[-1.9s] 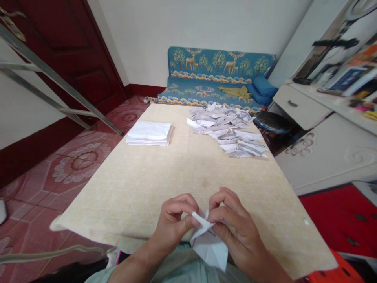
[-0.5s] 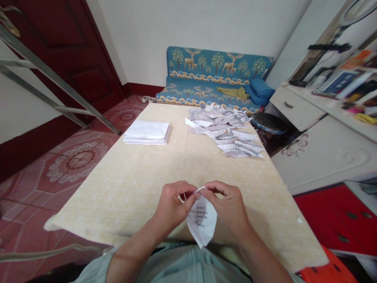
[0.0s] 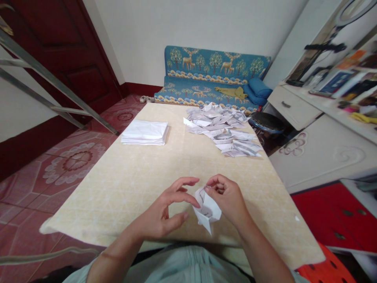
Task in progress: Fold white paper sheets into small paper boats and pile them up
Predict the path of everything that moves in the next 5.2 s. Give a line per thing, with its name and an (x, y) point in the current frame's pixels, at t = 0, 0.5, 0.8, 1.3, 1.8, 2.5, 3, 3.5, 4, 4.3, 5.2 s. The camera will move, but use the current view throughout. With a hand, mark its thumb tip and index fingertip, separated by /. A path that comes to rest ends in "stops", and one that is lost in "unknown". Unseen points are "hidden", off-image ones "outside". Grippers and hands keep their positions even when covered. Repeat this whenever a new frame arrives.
white folded paper: (207, 209) (206, 209) (204, 205) (197, 203) (200, 205) (202, 213) (201, 213) (209, 210) (205, 208) (206, 207) (201, 206)
left hand: (194, 215)/(202, 206) (205, 225)/(208, 223) (203, 218)/(205, 218) (197, 207)/(202, 205) (197, 207)/(205, 202) (198, 214)/(203, 207) (197, 208)/(201, 207) (200, 214)/(209, 211) (194, 199)/(197, 199) (199, 203)/(201, 203) (201, 207)/(199, 208)
right hand: (207, 189)/(208, 187) (206, 191)/(205, 190) (204, 190)/(202, 189) (207, 205)/(204, 208) (211, 210)/(206, 215) (214, 203)/(215, 208) (207, 205)/(210, 212) (210, 204)/(207, 208) (209, 206)/(206, 207) (208, 208)/(205, 208) (207, 209)/(202, 208)

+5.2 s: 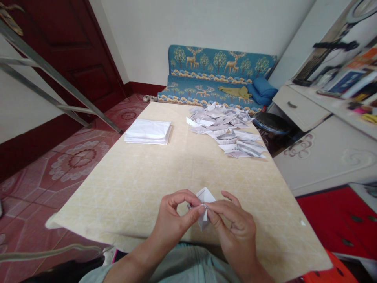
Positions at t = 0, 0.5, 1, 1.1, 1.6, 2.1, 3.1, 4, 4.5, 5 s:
white folded paper: (204, 208) (205, 209) (206, 210) (206, 210) (205, 209) (201, 203) (196, 211) (195, 201) (197, 206) (199, 210)
left hand: (204, 209)/(202, 209) (198, 202)/(202, 208) (200, 205)/(204, 207) (201, 206)/(205, 208) (204, 209)/(204, 212) (198, 203)/(198, 208) (202, 210)/(194, 217) (188, 206)/(200, 188) (207, 216)/(210, 199) (205, 216)/(214, 214)
right hand: (210, 211)/(205, 209) (211, 209)/(205, 207) (211, 209)/(207, 206) (211, 208)/(207, 207) (210, 210)/(205, 209) (201, 209)/(201, 209) (205, 205)/(203, 209) (209, 209)/(204, 210) (211, 205)/(208, 207) (209, 204)/(209, 202)

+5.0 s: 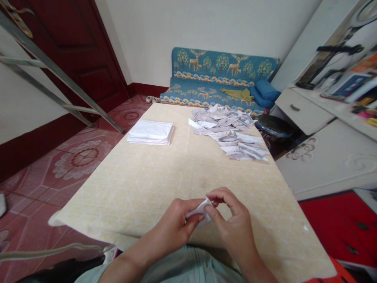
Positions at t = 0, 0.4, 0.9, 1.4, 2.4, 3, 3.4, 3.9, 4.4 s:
white folded paper: (200, 211) (209, 200) (207, 184) (210, 180) (198, 190) (218, 213) (219, 212) (202, 196) (208, 205)
left hand: (207, 217)/(215, 216) (204, 211)/(197, 189) (186, 190)/(185, 183) (199, 197)/(198, 189) (195, 192)/(204, 193) (218, 215)/(229, 220) (220, 217)/(228, 221) (203, 202)/(205, 202) (210, 209)/(213, 207)
right hand: (210, 206)/(211, 203) (222, 198)/(224, 197) (212, 197)/(213, 203) (210, 196)/(213, 201) (208, 204)/(209, 192) (219, 206)/(222, 192) (218, 208)/(221, 198) (222, 206)/(217, 189) (220, 193)/(217, 200)

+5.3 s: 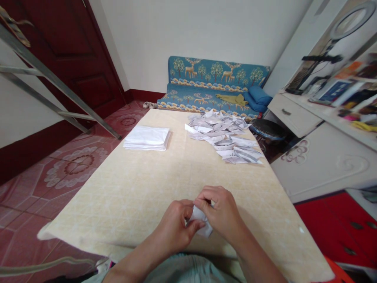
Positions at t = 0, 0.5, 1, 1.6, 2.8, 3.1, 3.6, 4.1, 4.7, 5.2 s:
white folded paper: (201, 220) (189, 185) (191, 188) (190, 192) (193, 213) (197, 222) (193, 223) (192, 208) (196, 205) (196, 178)
left hand: (206, 223)/(200, 230) (190, 189)/(194, 191) (193, 191)/(195, 196) (190, 192)/(189, 196) (195, 200)/(192, 202) (196, 204)/(193, 191) (192, 200)/(190, 205) (190, 199)/(190, 200) (193, 209)/(194, 218) (181, 190)/(185, 181)
right hand: (196, 198)/(202, 210) (201, 188)/(200, 198) (199, 187)/(200, 196) (200, 197)/(190, 198) (198, 207)/(198, 208) (198, 201)/(199, 208) (194, 205)/(195, 209) (201, 199)/(202, 207) (206, 197)/(206, 203) (205, 186)/(199, 186)

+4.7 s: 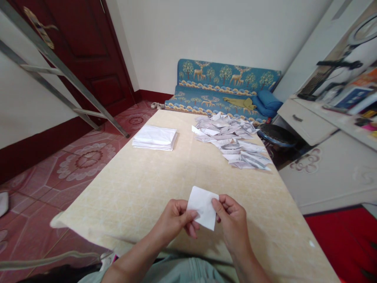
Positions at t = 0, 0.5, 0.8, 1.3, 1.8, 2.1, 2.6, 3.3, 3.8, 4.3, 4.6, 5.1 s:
white folded paper: (203, 208) (203, 180) (199, 185) (199, 186) (200, 187) stops
left hand: (200, 211)/(199, 220) (187, 191)/(191, 182) (189, 195)/(202, 188) (194, 194)/(201, 192) (197, 196)/(202, 194) (198, 197)/(203, 194) (196, 190)/(201, 189) (199, 191)/(199, 195) (198, 191)/(198, 196) (198, 192)/(197, 197) (198, 192)/(197, 197) (194, 191)/(200, 191)
right hand: (213, 199)/(213, 206) (212, 189)/(206, 189) (204, 195)/(196, 192) (207, 194)/(200, 192) (211, 195)/(206, 195) (211, 193)/(205, 194) (216, 199)/(212, 188) (212, 204)/(211, 190) (204, 210)/(202, 195) (205, 205)/(202, 192) (209, 198)/(207, 187) (204, 197)/(200, 189)

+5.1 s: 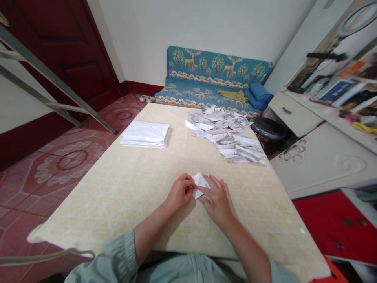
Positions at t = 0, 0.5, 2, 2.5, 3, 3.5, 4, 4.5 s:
left hand: (191, 190)/(197, 190) (188, 196)/(200, 193) (197, 179)/(194, 182) (197, 178)/(195, 179) (198, 179)/(196, 180) (197, 177)/(196, 178) (197, 178)/(194, 178) (196, 178)/(195, 172)
right hand: (201, 196)/(197, 187) (202, 193)/(198, 193) (205, 181)/(207, 183) (205, 180)/(206, 182) (202, 183)/(204, 184) (204, 180)/(205, 184) (203, 181)/(206, 184) (203, 181)/(204, 177)

